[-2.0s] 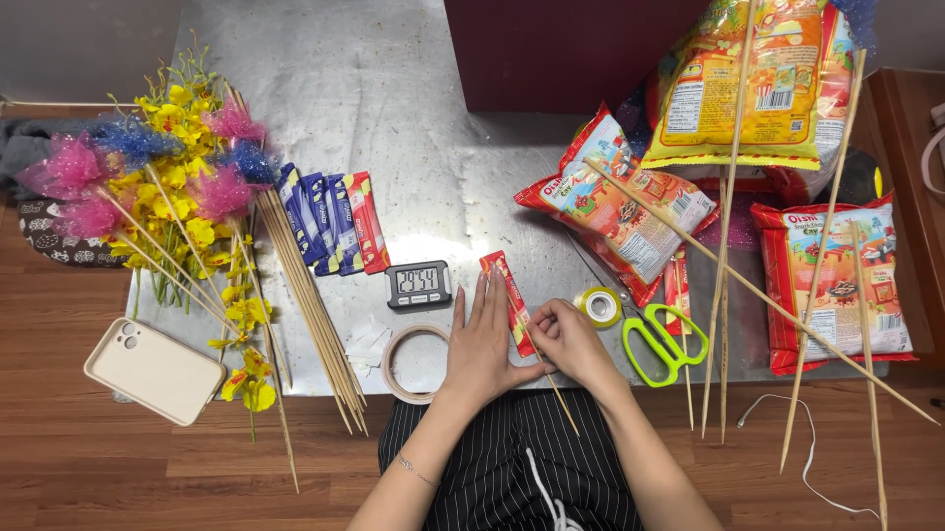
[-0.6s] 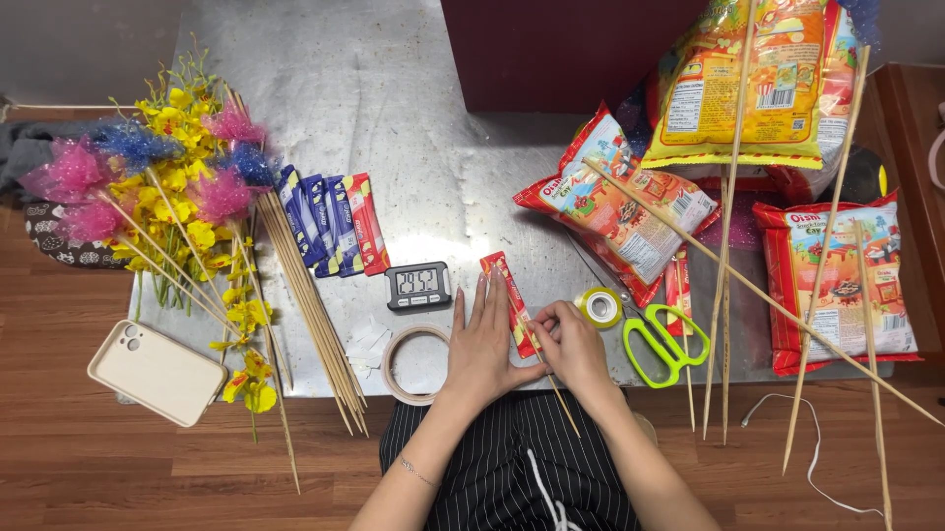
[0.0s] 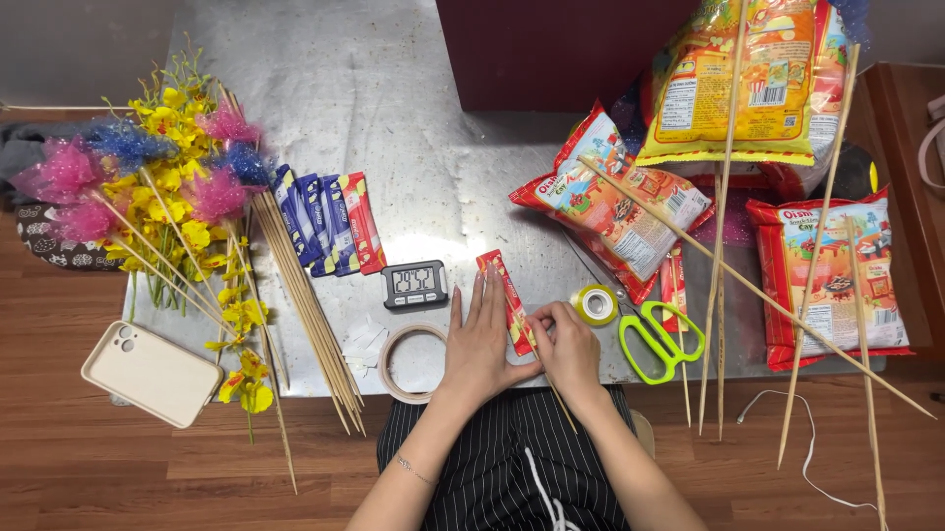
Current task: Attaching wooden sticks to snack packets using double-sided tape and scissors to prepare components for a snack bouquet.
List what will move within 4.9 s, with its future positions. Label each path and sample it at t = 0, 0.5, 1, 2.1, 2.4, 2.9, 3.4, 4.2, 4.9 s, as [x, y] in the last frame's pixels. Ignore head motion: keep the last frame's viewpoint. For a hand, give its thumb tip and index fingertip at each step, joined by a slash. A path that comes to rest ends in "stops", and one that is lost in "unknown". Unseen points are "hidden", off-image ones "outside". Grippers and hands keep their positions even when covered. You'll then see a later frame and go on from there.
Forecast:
red sachet with wooden stick: [511, 301] [513, 301] [519, 295] [557, 333] [597, 340] [717, 343] [722, 324] [700, 283] [692, 280]
left hand: [545, 366]/[499, 277] [546, 367]/[502, 276] [536, 370]/[509, 284] [559, 309]/[579, 321] [605, 320]/[634, 326] [745, 342]/[743, 377] [757, 366]/[751, 367] [740, 343]/[740, 331] [586, 290]/[596, 304]
right hand: [531, 323]/[537, 322] [532, 316]/[542, 308] [513, 335]/[529, 287] [572, 376]/[548, 375] [633, 368]/[610, 385] [745, 384]/[725, 376] [757, 365]/[752, 347] [725, 324]/[736, 318] [593, 310]/[593, 307]

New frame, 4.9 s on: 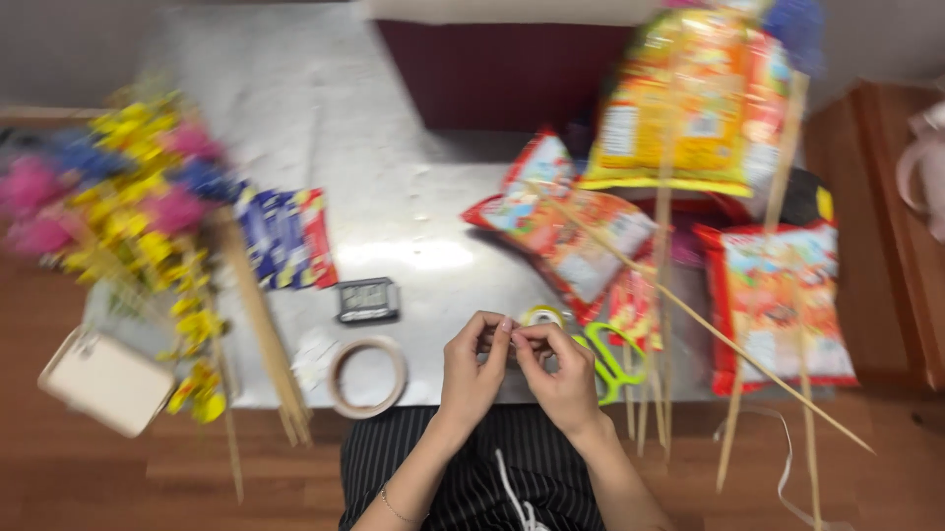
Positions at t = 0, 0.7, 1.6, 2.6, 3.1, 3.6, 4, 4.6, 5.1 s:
red sachet: [317, 237] [317, 237] [316, 213] [435, 256] [495, 325] [496, 341] [488, 338] [484, 330] [484, 330]
left hand: [507, 318]/[518, 332] [267, 313]/[284, 305] [270, 219]/[262, 198] [397, 263]/[404, 230] [470, 307]/[451, 267] [486, 354]/[482, 317] [474, 372]/[477, 338] [421, 396]/[407, 334] [381, 404]/[389, 353]
right hand: [516, 337]/[515, 335] [285, 325]/[283, 321] [284, 243]/[305, 187] [443, 234]/[463, 204] [510, 366]/[523, 345] [494, 371]/[508, 354] [491, 367]/[492, 326] [449, 365]/[440, 350] [411, 386]/[408, 371]

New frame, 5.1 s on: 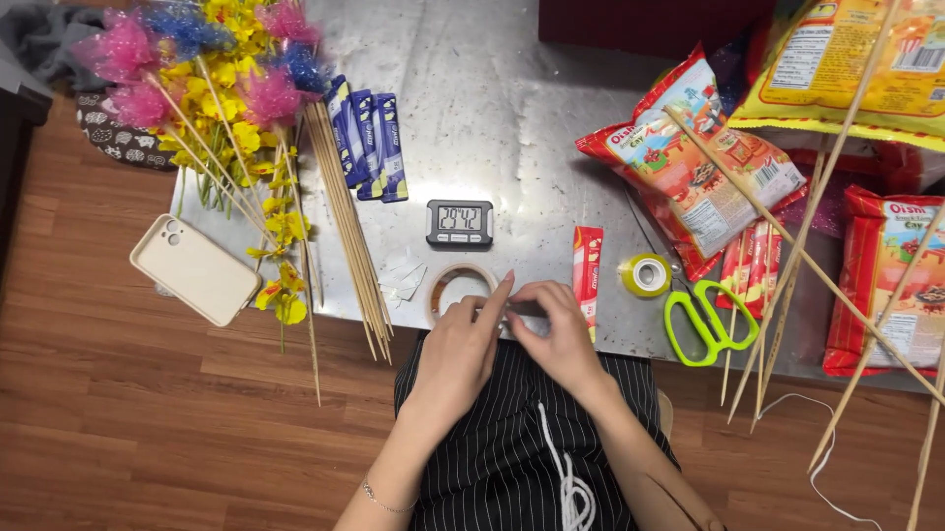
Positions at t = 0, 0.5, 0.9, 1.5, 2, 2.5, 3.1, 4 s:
white double-sided tape roll: [465, 298] [555, 300] [602, 336] [634, 360] [666, 367] [613, 340] [522, 337] [516, 349]
green-handled scissors: [685, 291] [685, 291] [685, 291] [670, 288] [657, 299] [674, 318] [642, 336] [650, 350]
left hand: [491, 331]/[507, 279] [591, 335]/[588, 277] [627, 352]/[628, 288] [676, 364]/[678, 307] [707, 366]/[708, 316] [651, 337]/[642, 279] [538, 325]/[535, 271] [540, 334]/[556, 280]
right hand: [512, 319]/[512, 303] [590, 307]/[598, 277] [627, 306]/[635, 301] [698, 315]/[726, 292] [690, 349]/[711, 310] [681, 359]/[714, 330] [659, 385]/[657, 349] [674, 384]/[668, 361]

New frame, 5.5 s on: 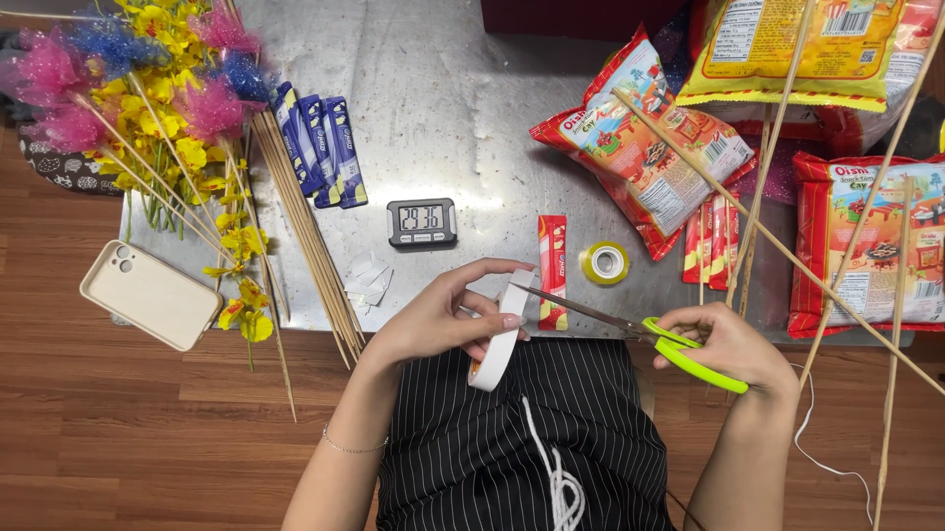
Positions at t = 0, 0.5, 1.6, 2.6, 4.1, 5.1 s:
white double-sided tape roll: [496, 342] [498, 347] [488, 328] [532, 327] [544, 344] [515, 339]
green-handled scissors: [639, 330] [649, 327] [639, 337] [575, 276] [563, 257] [658, 339]
left hand: [516, 325]/[530, 272] [513, 337]/[524, 248] [508, 279]/[512, 292] [557, 337]/[526, 252] [560, 325]/[557, 292] [534, 322]/[538, 294]
right hand: [657, 355]/[652, 344] [662, 376]/[660, 336] [654, 385]/[655, 348] [549, 315]/[577, 286] [573, 293]/[582, 261] [684, 371]/[672, 349]

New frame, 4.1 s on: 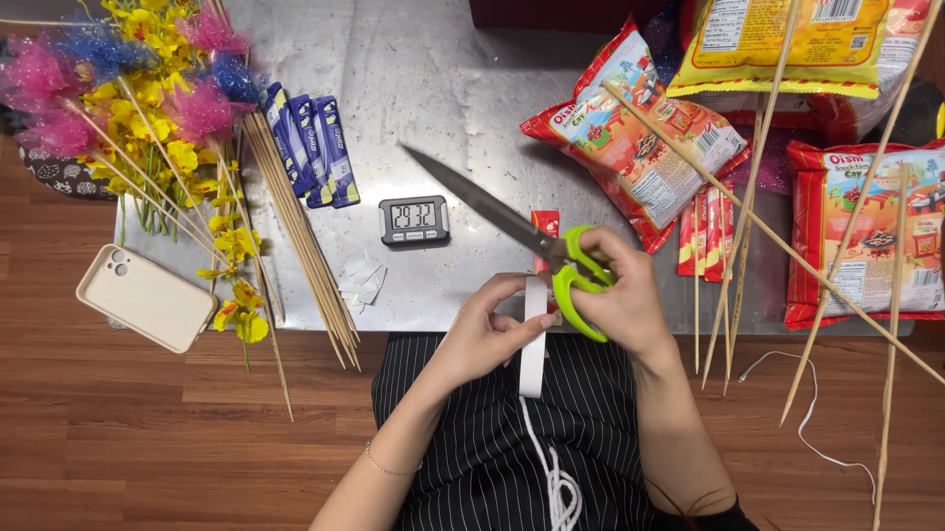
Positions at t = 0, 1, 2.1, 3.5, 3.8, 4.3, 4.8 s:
white double-sided tape roll: [533, 339] [504, 334] [518, 348] [517, 353] [514, 346] [527, 338] [544, 356]
green-handled scissors: [551, 251] [652, 332] [651, 332] [663, 333] [658, 351] [579, 276] [595, 278]
left hand: [549, 320]/[546, 287] [522, 317]/[527, 289] [542, 333]/[550, 299] [539, 337]/[546, 278] [528, 325]/[523, 242] [550, 334]/[523, 232] [559, 341]/[540, 262]
right hand: [562, 287]/[570, 255] [678, 364]/[666, 342] [670, 374]/[668, 351] [681, 385]/[682, 355] [689, 409]/[678, 364] [549, 314]/[576, 295] [549, 310]/[582, 299]

